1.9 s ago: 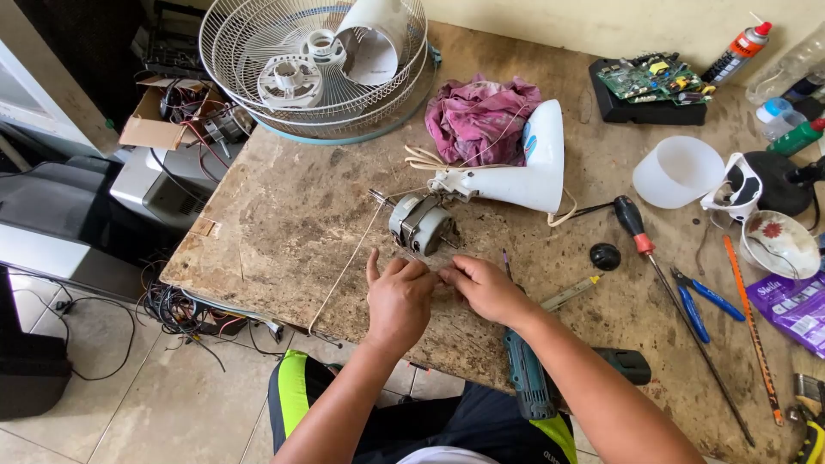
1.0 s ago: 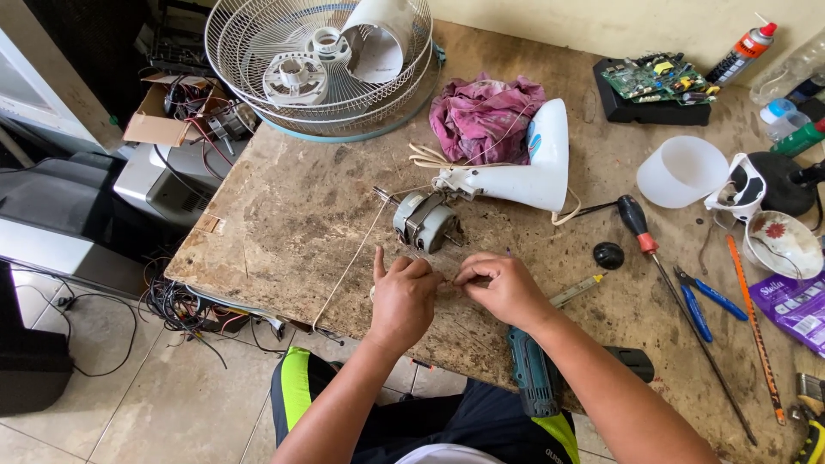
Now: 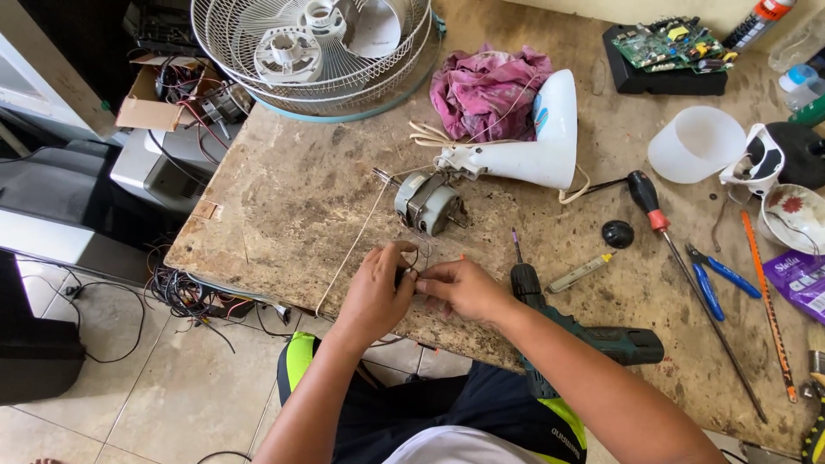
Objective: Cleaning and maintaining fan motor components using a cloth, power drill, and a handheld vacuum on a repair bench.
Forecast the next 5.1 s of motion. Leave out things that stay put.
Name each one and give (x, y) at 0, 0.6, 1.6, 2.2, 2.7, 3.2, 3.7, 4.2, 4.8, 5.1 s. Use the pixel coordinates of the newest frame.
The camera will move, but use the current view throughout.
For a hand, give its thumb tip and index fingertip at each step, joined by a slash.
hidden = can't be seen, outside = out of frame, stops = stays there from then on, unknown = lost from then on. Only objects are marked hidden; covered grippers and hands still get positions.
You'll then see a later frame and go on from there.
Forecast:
small metal fan part with wires: hidden hidden hidden hidden hidden (389, 409) (421, 291) (659, 199) (708, 140) (703, 141)
left hand: (413, 275)/(413, 248) (436, 282)/(433, 287) (424, 291)/(412, 286) (412, 324)/(399, 339) (390, 331)/(388, 334) (399, 355)/(388, 366) (367, 243)/(386, 246) (396, 249)/(384, 228) (391, 246)/(392, 233) (396, 249)/(395, 235)
right hand: (424, 286)/(417, 282) (457, 289)/(456, 293) (441, 265)/(445, 282) (402, 282)/(418, 301) (417, 263)/(414, 280) (396, 281)/(398, 291) (420, 300)/(425, 273) (692, 201)/(663, 192) (684, 132)/(730, 133) (694, 139)/(736, 135)

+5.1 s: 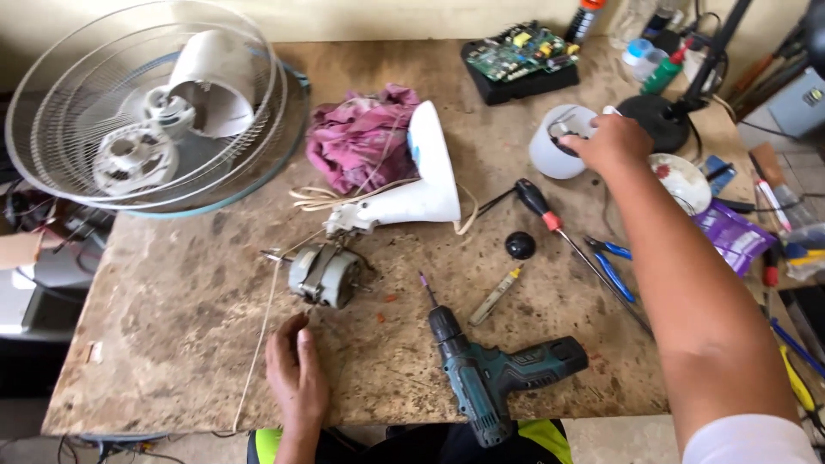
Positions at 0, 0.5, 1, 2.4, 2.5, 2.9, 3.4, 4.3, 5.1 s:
pink cloth: (361, 140) (352, 145) (349, 98) (340, 168) stops
left hand: (302, 335)/(300, 317) (306, 334)/(304, 320) (295, 337)/(296, 324) (295, 335)/(289, 322) (292, 335)/(285, 322) (289, 332)/(281, 322) (288, 331)/(283, 320) (287, 333)/(283, 322) (284, 285)/(265, 269)
right hand: (559, 137)/(594, 123) (354, 151)/(359, 99) outside (400, 333)/(392, 332) (398, 323)/(395, 321) (582, 139)/(576, 134) (542, 193)/(539, 188) (568, 136)/(585, 123) (516, 423)/(475, 339)

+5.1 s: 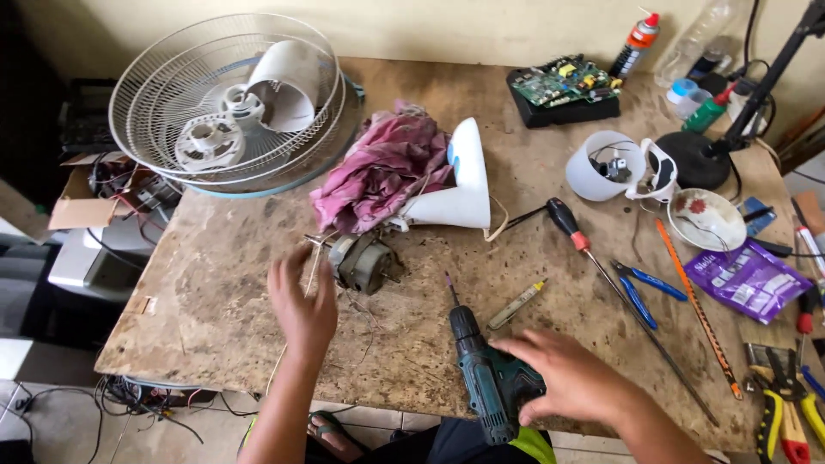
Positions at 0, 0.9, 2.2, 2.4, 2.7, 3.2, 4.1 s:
pink cloth: (384, 168) (436, 110) (444, 250) (431, 242) (436, 239) (430, 246) (422, 252)
teal cordless drill: (495, 380) (520, 385) stops
left hand: (324, 263)/(310, 247) (382, 110)/(389, 76) (351, 234)/(359, 222) stops
right hand: (523, 427)/(492, 342) (469, 175)/(479, 113) (401, 319)/(392, 309) (377, 292)/(376, 273) (402, 279)/(400, 260) (380, 287)/(375, 271) (357, 308)/(360, 273)

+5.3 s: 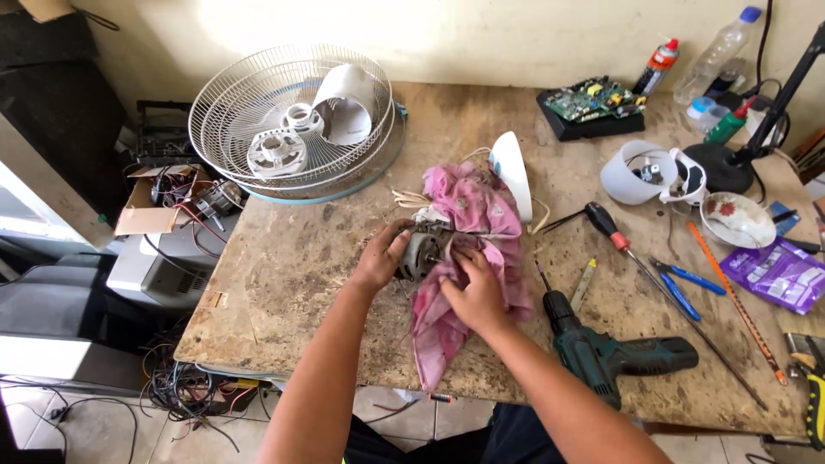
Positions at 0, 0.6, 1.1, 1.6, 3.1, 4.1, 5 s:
pink cloth: (474, 247) (465, 228) (462, 228) (463, 232) (471, 241) (471, 253) (525, 269)
left hand: (408, 235)/(415, 224) (406, 235)/(411, 223) (406, 233)/(410, 221) (404, 233)/(412, 223) (406, 237)/(414, 225) (409, 235)/(415, 224) (360, 249)/(376, 244)
right hand: (441, 285)/(448, 258) (437, 256)/(424, 259) (433, 253)/(425, 253) (436, 231)/(438, 222) (465, 243)/(457, 228) (449, 302)/(450, 305) (619, 230)/(635, 229)

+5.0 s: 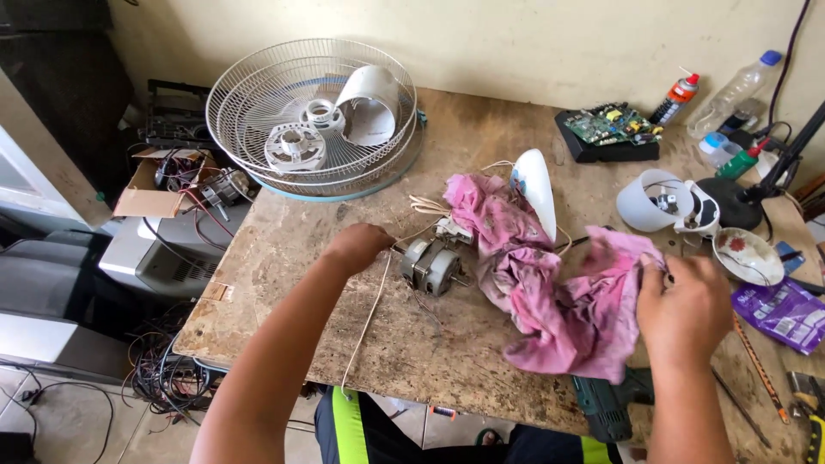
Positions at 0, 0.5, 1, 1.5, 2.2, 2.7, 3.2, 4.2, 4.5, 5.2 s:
pink cloth: (548, 290) (524, 272) (515, 268) (518, 269) (510, 274) (501, 275) (503, 276) (505, 290) (512, 278) (482, 262)
left hand: (376, 254)/(392, 249) (394, 249)/(394, 250) (400, 249)/(398, 248) (393, 249)/(392, 246) (390, 250)/(395, 247) (386, 250)/(392, 248) (386, 254)/(390, 251) (385, 258)/(387, 251) (387, 255)/(389, 252) (390, 263)/(386, 259)
right hand: (651, 260)/(666, 260) (458, 286)/(458, 284) (466, 284)/(463, 281) (487, 262)/(493, 257) (455, 284)/(456, 275) (456, 271)/(456, 265) (494, 257)/(498, 246) (449, 297)/(443, 290) (521, 261)/(521, 249) (437, 306)/(424, 289)

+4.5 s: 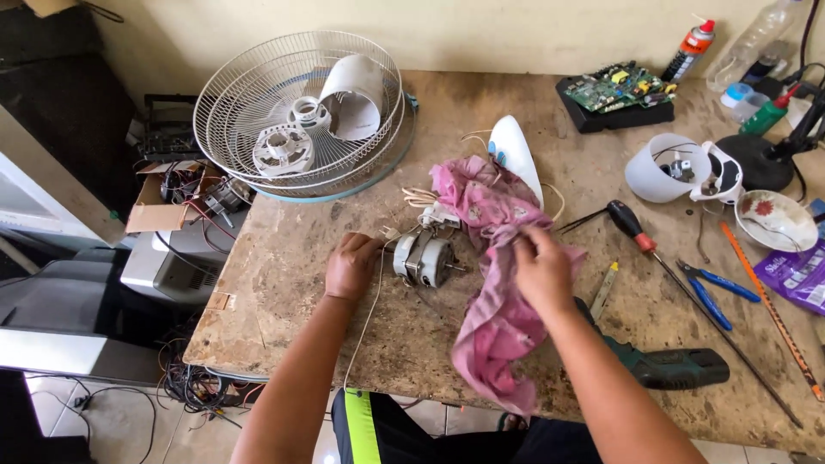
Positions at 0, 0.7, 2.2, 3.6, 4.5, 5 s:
pink cloth: (503, 264) (474, 249) (453, 237) (510, 245) (476, 214) (484, 238)
left hand: (381, 248)/(382, 245) (384, 256)/(379, 253) (385, 247)/(380, 243) (426, 222)/(434, 199) (402, 255)/(406, 238) (384, 259)/(396, 241)
right hand: (510, 247)/(510, 233) (431, 297)/(417, 281) (396, 251)/(403, 254) (506, 205)/(500, 199) (439, 240)/(428, 248) (471, 230)/(436, 208)

